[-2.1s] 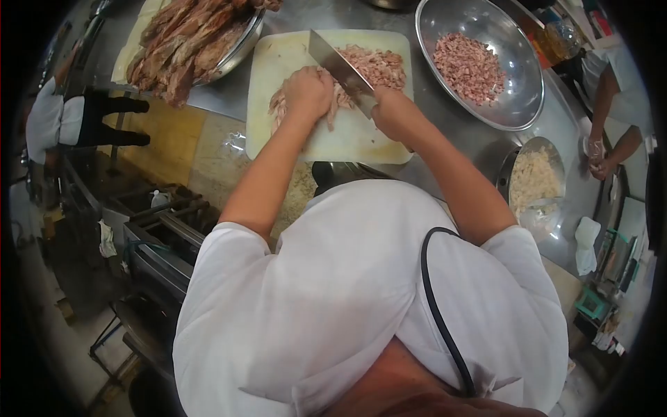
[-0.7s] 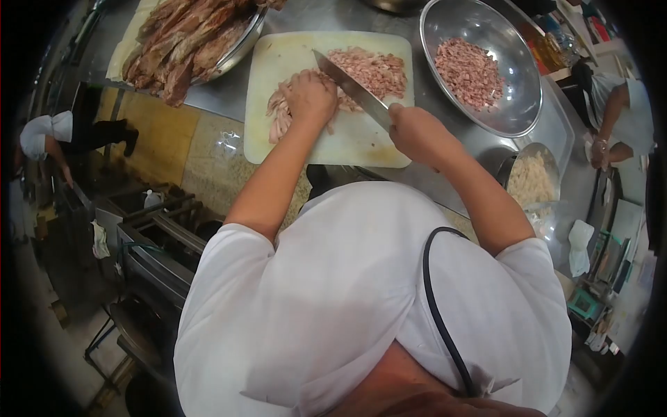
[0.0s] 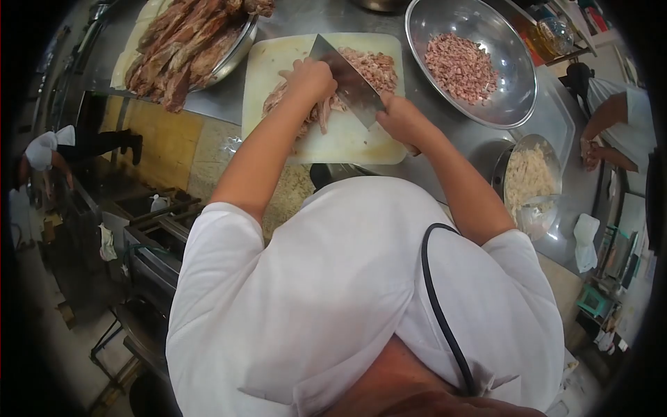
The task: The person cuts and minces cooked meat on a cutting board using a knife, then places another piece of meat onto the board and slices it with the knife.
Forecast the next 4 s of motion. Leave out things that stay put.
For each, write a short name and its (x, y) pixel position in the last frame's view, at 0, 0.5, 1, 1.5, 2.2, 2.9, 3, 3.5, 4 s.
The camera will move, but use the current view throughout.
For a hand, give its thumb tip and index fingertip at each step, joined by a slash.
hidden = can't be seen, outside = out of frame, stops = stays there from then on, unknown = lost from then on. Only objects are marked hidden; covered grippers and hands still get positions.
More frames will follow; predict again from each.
large steel kitchen knife: (350, 82) (352, 82) (341, 92) (308, 69) (319, 77) (331, 86) (317, 76) (336, 89) (305, 72)
left hand: (329, 85)/(318, 76) (320, 67)/(307, 63) (317, 82)/(306, 78) (317, 87)/(304, 76) (313, 84)/(301, 77) stops
right hand: (379, 114)/(384, 109) (380, 118)/(386, 114) (378, 133)/(379, 129) (338, 99)/(340, 96) (354, 112)/(353, 108) (372, 122)/(371, 119) (356, 110)/(355, 107) (374, 125)/(374, 119) (340, 103)/(344, 102)

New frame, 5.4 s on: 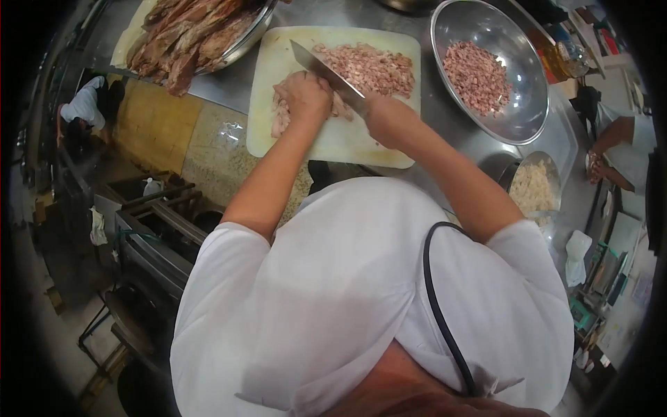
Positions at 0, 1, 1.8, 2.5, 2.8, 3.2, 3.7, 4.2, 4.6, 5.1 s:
large steel kitchen knife: (332, 79) (346, 93) (340, 95) (338, 94) (308, 69) (336, 94) (327, 78) (303, 74) (313, 75) (342, 86)
left hand: (321, 79)/(314, 80) (326, 91)/(303, 74) (320, 89)/(302, 77) (317, 91)/(304, 80) (317, 92)/(304, 79) (316, 93)/(305, 85) (311, 90)/(299, 79) (313, 92)/(300, 82) (325, 104)/(290, 82) (330, 112)/(304, 83)
right hand: (375, 116)/(374, 111) (390, 137)/(388, 133) (383, 140)/(385, 135) (383, 136)/(384, 132) (345, 105)/(349, 101) (386, 136)/(386, 130) (363, 117)/(365, 116) (339, 110)/(342, 103) (342, 108)/(349, 101) (379, 127)/(382, 122)

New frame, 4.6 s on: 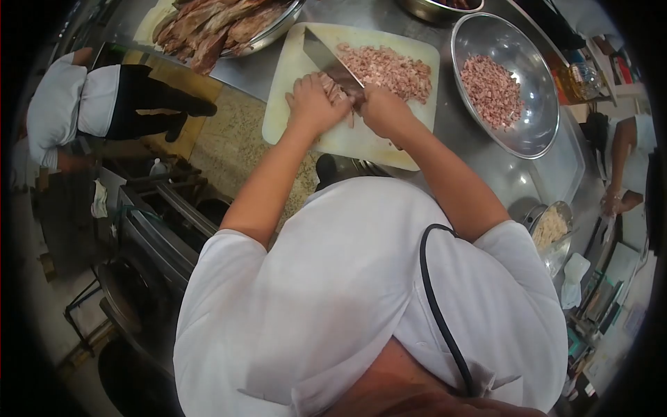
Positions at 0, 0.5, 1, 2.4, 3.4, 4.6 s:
large steel kitchen knife: (337, 70) (364, 83) (359, 91) (358, 87) (360, 100) (327, 77)
bunch of cooked meat strips: (322, 99) (329, 101) (322, 107) (321, 111) stops
left hand: (344, 100)/(312, 75) (349, 108)/(326, 77) (344, 96)/(328, 81) (339, 94)/(331, 88) (337, 95)/(331, 93) (334, 97)/(328, 96)
right hand: (361, 105)/(368, 99) (395, 126)/(398, 123) (396, 132)/(395, 130) (398, 128)/(400, 125) (406, 142)/(406, 139) (365, 110)/(364, 106)

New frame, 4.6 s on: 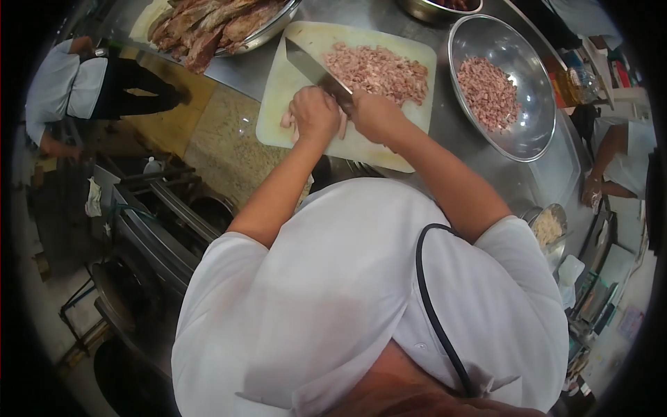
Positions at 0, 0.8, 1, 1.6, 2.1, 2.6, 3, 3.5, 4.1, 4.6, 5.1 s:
large steel kitchen knife: (322, 77) (317, 78) (337, 82) (315, 78) (335, 79) (348, 81) (359, 81) (345, 89) (350, 95) (341, 77) (324, 74)
bunch of cooked meat strips: (313, 115) (311, 115) (312, 115) (310, 114) (322, 111) (328, 102) (322, 103) (319, 104) stops
left hand: (329, 97)/(323, 96) (327, 96)/(321, 96) (323, 95)/(318, 95) (323, 97)/(318, 97) (341, 124)/(319, 91) (351, 118)/(328, 79) (344, 95)/(329, 77) (336, 95)/(328, 82) (333, 94)/(329, 92) stops
right hand: (360, 111)/(359, 107) (355, 114)/(356, 109) (370, 116)/(372, 112) (355, 113)/(355, 108) (361, 110)/(369, 110) (382, 119)/(380, 114) (388, 129)/(393, 124) (385, 130)/(385, 128) (395, 141)/(395, 138) (377, 116)/(376, 110) (361, 110)/(361, 107)

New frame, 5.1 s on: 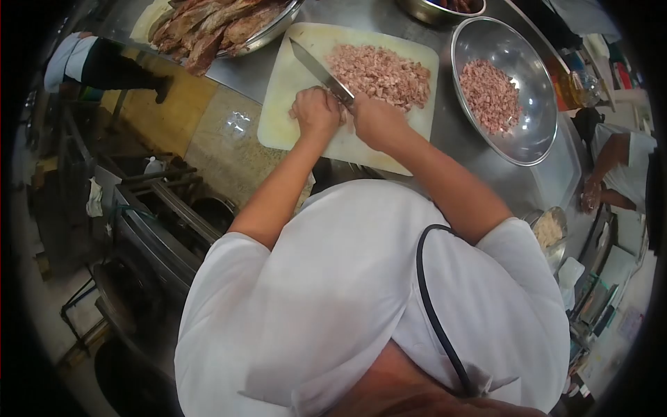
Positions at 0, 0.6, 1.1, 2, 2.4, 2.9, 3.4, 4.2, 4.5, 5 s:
large steel kitchen knife: (326, 77) (328, 82) (345, 101) (322, 84) (346, 107) (343, 99) (325, 90) (320, 89) (348, 80) (339, 82)
left hand: (331, 98)/(326, 97) (330, 99)/(326, 98) (330, 101)/(326, 99) (326, 102)/(322, 102) (326, 106)/(321, 104) (322, 105)/(320, 105) (321, 105)/(317, 105) (330, 124)/(313, 104) (343, 119)/(329, 93) (338, 108)/(337, 99)
right hand: (363, 114)/(363, 111) (366, 121)/(365, 116) (392, 141)/(390, 136) (363, 116)/(361, 110) (392, 148)/(389, 141) (383, 138)/(387, 133) (364, 119)/(363, 114) (355, 125)/(359, 117) (382, 117)/(384, 112) (376, 124)/(375, 120)

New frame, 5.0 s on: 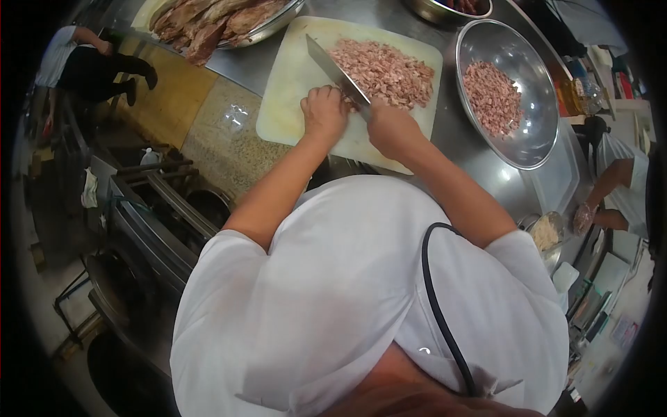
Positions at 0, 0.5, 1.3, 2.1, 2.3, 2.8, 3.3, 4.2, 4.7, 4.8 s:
large steel kitchen knife: (342, 77) (341, 81) (333, 71) (341, 94) (327, 81) (323, 80) (333, 93) (333, 88) (324, 88) (327, 96)
bunch of cooked meat strips: (329, 103) (328, 103) (326, 105) (325, 108) (324, 109) (323, 109) (320, 111) (316, 112) stops
left hand: (340, 103)/(339, 94) (340, 103)/(338, 93) (335, 102)/(333, 95) (333, 107)/(332, 100) (335, 108)/(333, 104) (334, 108)/(331, 101) (331, 110)/(330, 99) (324, 112)/(322, 104) stops
right hand: (378, 121)/(376, 117) (381, 125)/(381, 120) (366, 107)/(369, 104) (384, 136)/(384, 131) (366, 116)/(365, 111) (364, 118)/(363, 112) (376, 133)/(375, 129) (370, 123)/(373, 118) (366, 122)/(365, 116) (371, 134)/(373, 129)

